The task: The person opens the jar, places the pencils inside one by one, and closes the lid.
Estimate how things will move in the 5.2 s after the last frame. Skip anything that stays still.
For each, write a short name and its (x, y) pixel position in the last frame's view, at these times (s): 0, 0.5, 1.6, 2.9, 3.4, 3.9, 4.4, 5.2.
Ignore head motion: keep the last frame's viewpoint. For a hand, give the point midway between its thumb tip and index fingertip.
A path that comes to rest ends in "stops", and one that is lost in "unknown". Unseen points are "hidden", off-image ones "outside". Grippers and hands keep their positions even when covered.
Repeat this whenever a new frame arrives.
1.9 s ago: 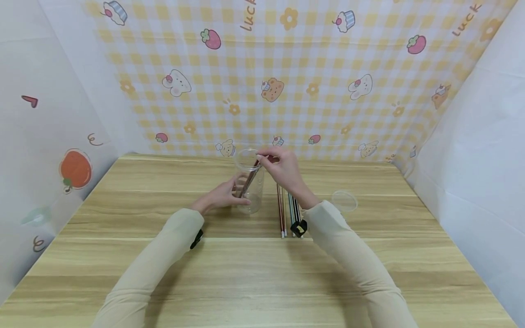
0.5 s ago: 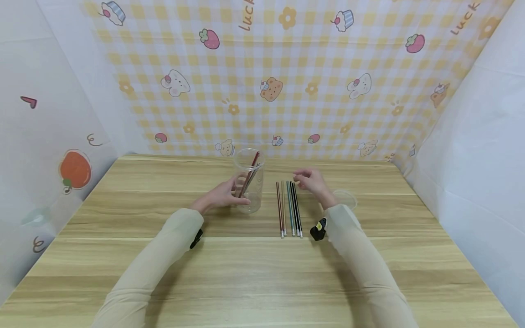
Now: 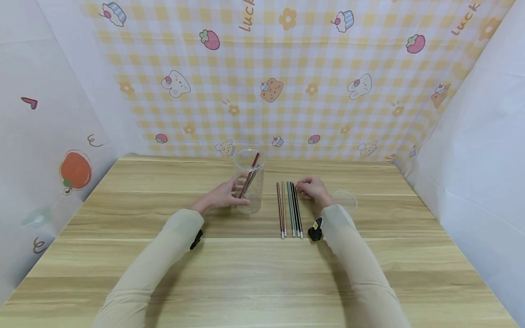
black striped pencil: (297, 210) (298, 209) (301, 212) (302, 210) (304, 207) (303, 199) (299, 188) (300, 167)
right hand: (294, 187) (293, 188) (293, 192) (302, 183) (304, 179) (307, 170) (307, 158) (315, 137)

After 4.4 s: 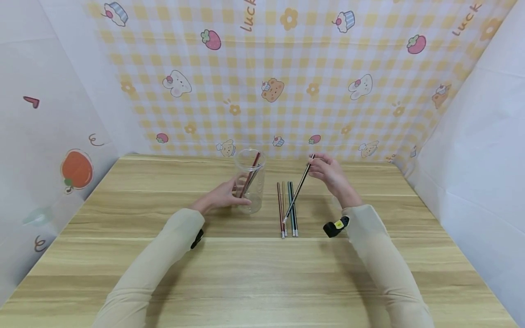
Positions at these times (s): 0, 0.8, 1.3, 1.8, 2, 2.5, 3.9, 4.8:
black striped pencil: (299, 188) (301, 167) (301, 156) (301, 143) (297, 137) (280, 143) (248, 180) (242, 182)
right hand: (307, 158) (316, 137) (320, 128) (327, 118) (327, 117) (305, 123) (255, 159) (251, 164)

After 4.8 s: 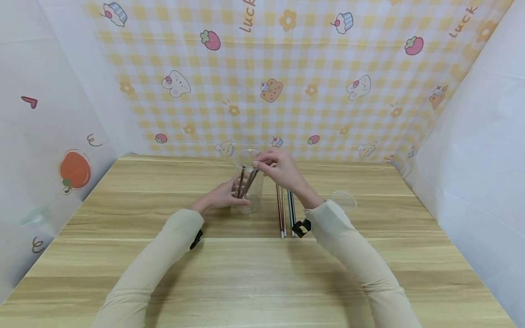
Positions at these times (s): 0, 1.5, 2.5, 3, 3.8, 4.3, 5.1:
dark navy pencil: (293, 210) (293, 210) (296, 209) (297, 208) (301, 177) (300, 149) (290, 116)
right hand: (251, 164) (289, 182) (291, 191) (288, 191) (303, 150) (308, 118) (302, 79)

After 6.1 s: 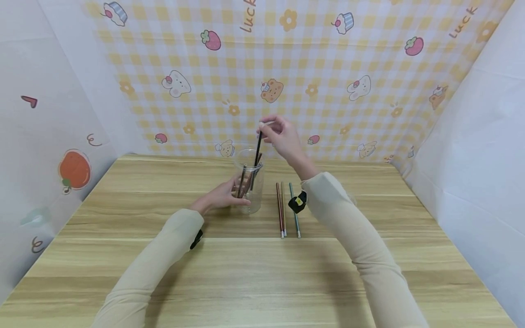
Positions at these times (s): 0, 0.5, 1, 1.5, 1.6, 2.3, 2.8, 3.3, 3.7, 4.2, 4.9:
dark navy pencil: (257, 157) (251, 175) (250, 180) stops
right hand: (257, 122) (249, 141) (246, 147) (262, 139) (269, 142) (286, 173) (290, 180) (291, 184) stops

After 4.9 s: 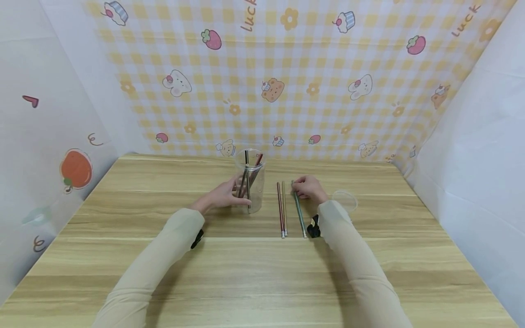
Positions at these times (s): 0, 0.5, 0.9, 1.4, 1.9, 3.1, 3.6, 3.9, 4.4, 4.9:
teal pencil: (299, 209) (303, 201) (306, 194) (305, 182) (304, 162) (293, 118) (276, 115) (266, 126) (257, 147) (254, 168)
right hand: (291, 187) (296, 177) (300, 168) (302, 154) (305, 134) (300, 87) (284, 84) (271, 95) (256, 114) (251, 130)

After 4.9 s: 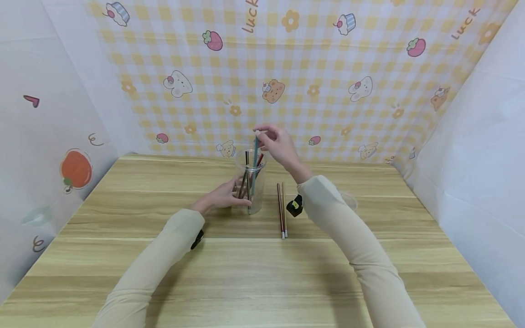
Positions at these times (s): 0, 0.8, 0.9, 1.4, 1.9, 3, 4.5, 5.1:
teal pencil: (254, 169) (251, 180) stops
yellow pencil: (285, 210) (285, 210) (285, 210) (285, 210) (285, 210) (285, 210) (299, 197) (300, 179)
right hand: (252, 130) (247, 150) (247, 151) (251, 146) (278, 145) (280, 187) (293, 168) (302, 147)

